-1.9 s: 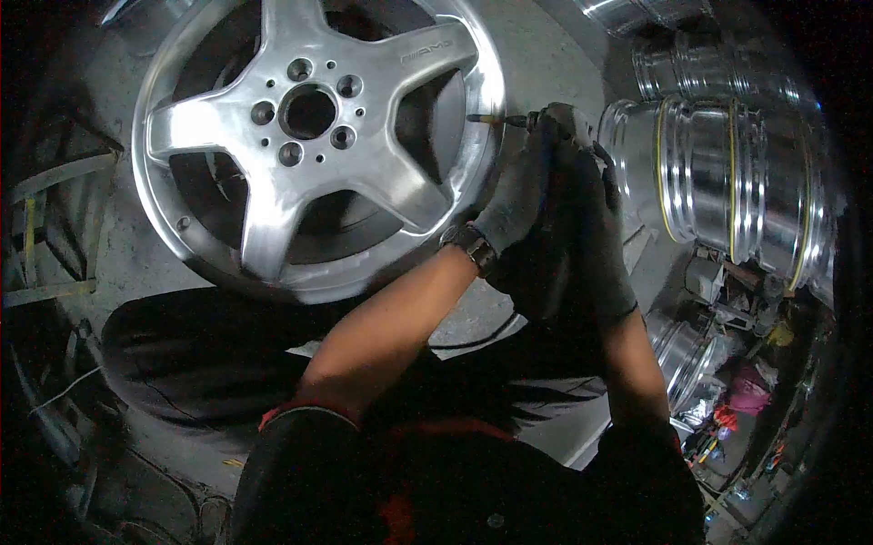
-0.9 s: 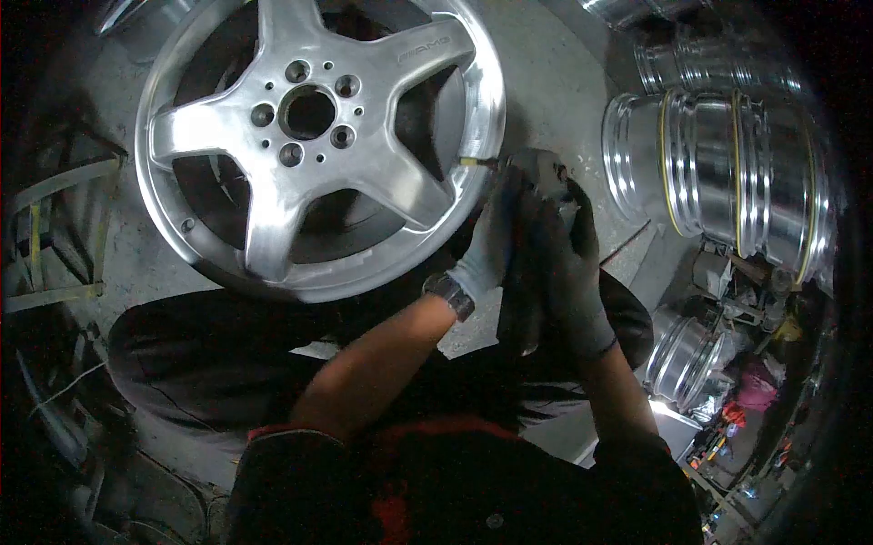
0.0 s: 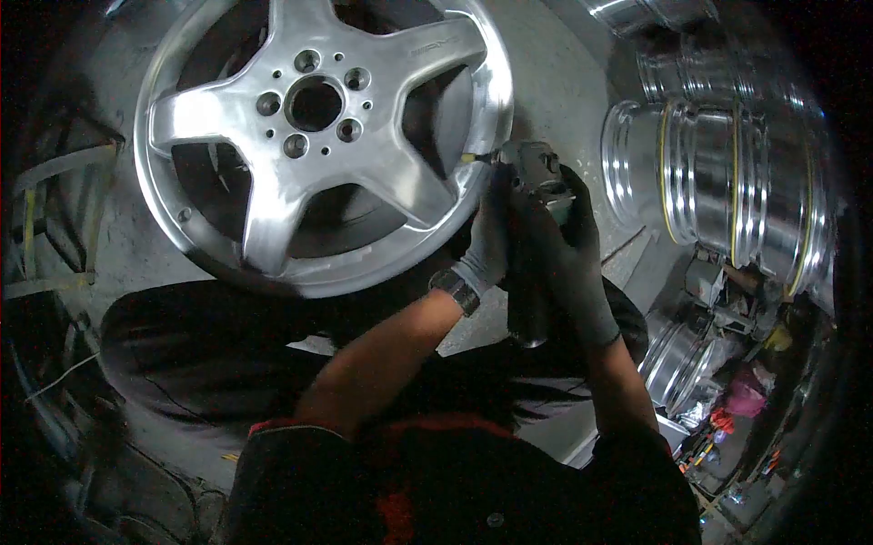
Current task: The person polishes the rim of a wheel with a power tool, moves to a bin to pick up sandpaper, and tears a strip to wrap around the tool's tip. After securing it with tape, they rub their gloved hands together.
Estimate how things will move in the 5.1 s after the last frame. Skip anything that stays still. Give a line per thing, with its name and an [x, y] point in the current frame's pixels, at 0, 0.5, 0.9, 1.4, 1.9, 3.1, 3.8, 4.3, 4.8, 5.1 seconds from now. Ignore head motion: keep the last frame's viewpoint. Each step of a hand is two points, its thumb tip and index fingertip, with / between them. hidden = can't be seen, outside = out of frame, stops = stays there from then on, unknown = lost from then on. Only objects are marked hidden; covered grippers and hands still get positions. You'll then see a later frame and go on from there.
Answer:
green angle grinder with sanding tip: [535, 225] [536, 222] [541, 220] [546, 189] [544, 205] [547, 156] [546, 219] [546, 219] [550, 209] [537, 237]
left hand: [500, 157]/[534, 155] [497, 159]/[533, 152] [496, 158]/[529, 150] [508, 118]/[549, 114] [504, 139]/[541, 138] [511, 80]/[553, 85] [513, 145]/[544, 140] [522, 150]/[547, 150] [531, 143]/[555, 145] [524, 165]/[547, 162]
right hand: [530, 201]/[558, 162] [534, 198]/[548, 160] [536, 194]/[549, 161] [548, 156]/[561, 126] [539, 180]/[560, 141] [552, 118]/[558, 91] [549, 186]/[564, 155] [558, 192]/[574, 161] [566, 186]/[578, 158] [555, 208]/[572, 176]

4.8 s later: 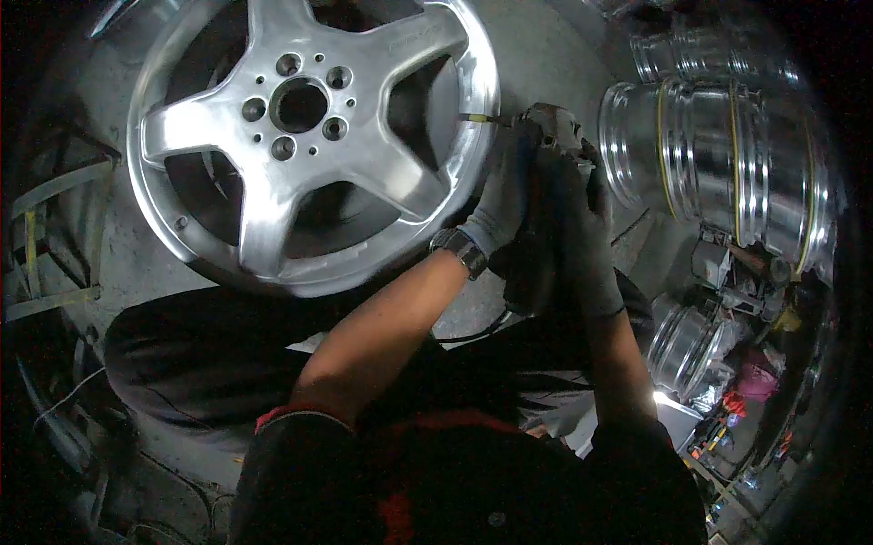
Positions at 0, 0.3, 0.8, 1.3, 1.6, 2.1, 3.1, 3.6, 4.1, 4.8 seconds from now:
green angle grinder with sanding tip: [543, 193] [531, 223] [523, 241] [538, 220] [536, 220] [531, 228] [545, 183] [542, 168] [537, 213] [591, 336]
left hand: [519, 128]/[545, 128] [514, 151]/[538, 147] [506, 175]/[525, 167] [528, 156]/[540, 145] [527, 158]/[539, 148] [514, 165]/[530, 151] [518, 109]/[547, 109] [503, 90]/[538, 92] [506, 150]/[537, 148] [547, 415]/[564, 353]
right hand: [556, 169]/[568, 140] [547, 192]/[563, 159] [546, 212]/[559, 181] [565, 183]/[568, 160] [563, 189]/[571, 164] [555, 200]/[568, 167] [561, 145]/[572, 118] [541, 126]/[556, 97] [536, 189]/[557, 150] [645, 337]/[594, 273]

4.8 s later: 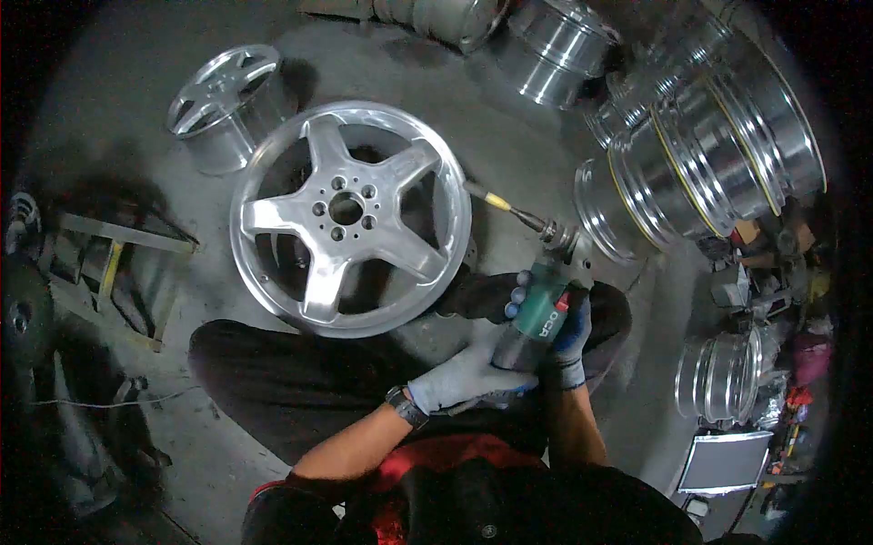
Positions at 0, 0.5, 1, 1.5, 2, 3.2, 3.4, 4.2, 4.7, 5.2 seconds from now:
green angle grinder with sanding tip: [543, 300] [522, 298] [421, 317] [167, 313] hidden [242, 325] [242, 331] [241, 342] stops
left hand: [530, 371]/[529, 320] [503, 362]/[477, 322] [444, 356]/[384, 311] [236, 282]/[168, 261] unknown
right hand: [591, 290]/[534, 261] [534, 309]/[522, 275] [428, 308]/[406, 264] [357, 280]/[340, 193] [431, 192]/[411, 169] [493, 149]/[487, 159] [464, 150]/[464, 155] [355, 237]/[358, 244] [306, 118]/[321, 128] [111, 396]/[127, 384]

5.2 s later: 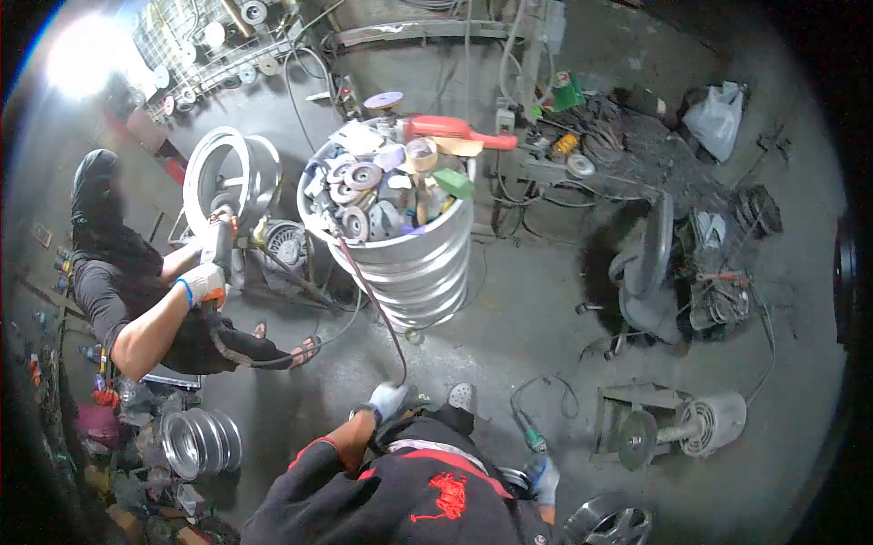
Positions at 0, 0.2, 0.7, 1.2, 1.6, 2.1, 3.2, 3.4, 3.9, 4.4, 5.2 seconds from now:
dark sandpaper sheet: hidden hidden hidden hidden hidden hidden [379, 148] [409, 176] [460, 217] [467, 213] [463, 202]
left hand: [406, 385]/[402, 388] [412, 329]/[415, 331] [335, 282]/[347, 302] [265, 124]/[270, 125] [212, 44]/[214, 47] [235, 35]/[230, 35] [346, 157]/[354, 141] [374, 184]/[387, 169] [444, 206]/[448, 187] [443, 215]/[446, 208] [456, 211]/[455, 208]
right hand: [542, 455]/[540, 456] [560, 401]/[558, 404] [558, 355]/[553, 358] [552, 352]/[549, 354] [555, 298]/[551, 302] [536, 345]/[532, 350] [430, 144]/[428, 154] [443, 165]/[438, 173] [485, 212]/[498, 205] [484, 212]/[504, 195] [468, 224]/[483, 204]

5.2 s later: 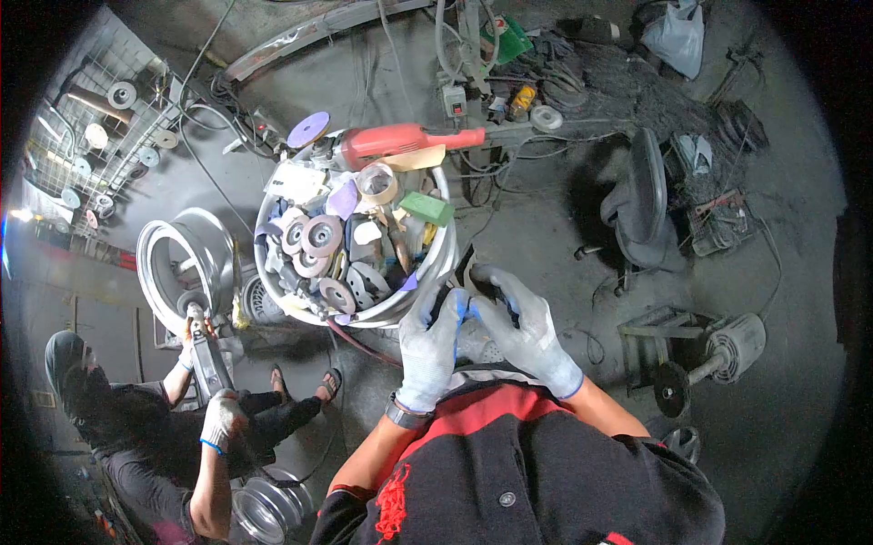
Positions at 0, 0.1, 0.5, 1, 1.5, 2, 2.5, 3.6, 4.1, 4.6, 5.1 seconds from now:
dark sandpaper sheet: [461, 275] [459, 278] [459, 276] [462, 281] [465, 280] [472, 275] [465, 272] [134, 218] [111, 160] [105, 147] [119, 134]
narrow sandpaper strip: hidden hidden hidden hidden hidden hidden [496, 256] [487, 190] [504, 185] [514, 201] [497, 195]
left hand: [458, 294]/[452, 278] [456, 296]/[449, 278] [467, 304]/[454, 277] [473, 315]/[456, 284] [470, 319]/[456, 286] [471, 321]/[460, 285] [450, 310]/[446, 281] [128, 239]/[124, 228] [100, 162]/[102, 164] [104, 139]/[104, 140] [112, 119]/[113, 115]
right hand: [478, 306]/[486, 270] [477, 305]/[485, 269] [482, 293]/[485, 264] [488, 301]/[488, 276] [491, 304]/[487, 278] [493, 313]/[493, 286] [490, 318]/[491, 297] [514, 220]/[510, 216] [524, 217]/[526, 208] [517, 241]/[522, 231] [498, 238]/[501, 228]

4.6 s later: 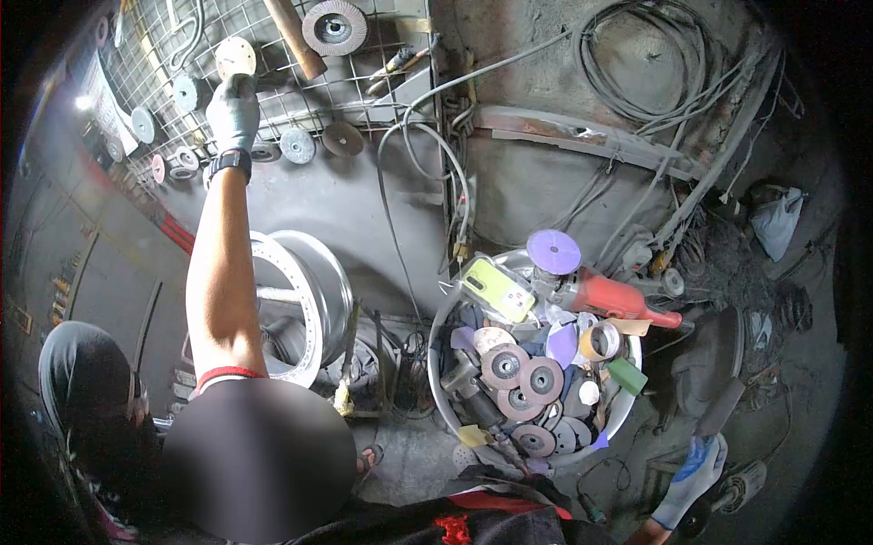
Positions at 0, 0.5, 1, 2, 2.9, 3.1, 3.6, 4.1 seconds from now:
dark sandpaper sheet: [243, 87] [272, 84] [299, 82] [278, 84] [291, 138] [647, 386] [656, 431] [705, 458]
narrow sandpaper strip: [720, 409] [716, 404] [714, 410] [722, 428] [697, 398] [668, 389] [676, 425] [714, 439]
left hand: [249, 74]/[245, 75] [269, 55]/[271, 49] [286, 62]/[282, 52] [259, 69]/[266, 58] [325, 116]/[305, 104] [611, 364]/[604, 322] [647, 409]/[657, 389] [713, 439]/[717, 429]
right hand: [717, 437]/[716, 428] [711, 435]/[710, 426] [709, 442]/[708, 435] [713, 459]/[715, 452] [683, 441]/[690, 434] [656, 434]/[666, 429] [664, 466]/[679, 456] [691, 485]/[700, 467]

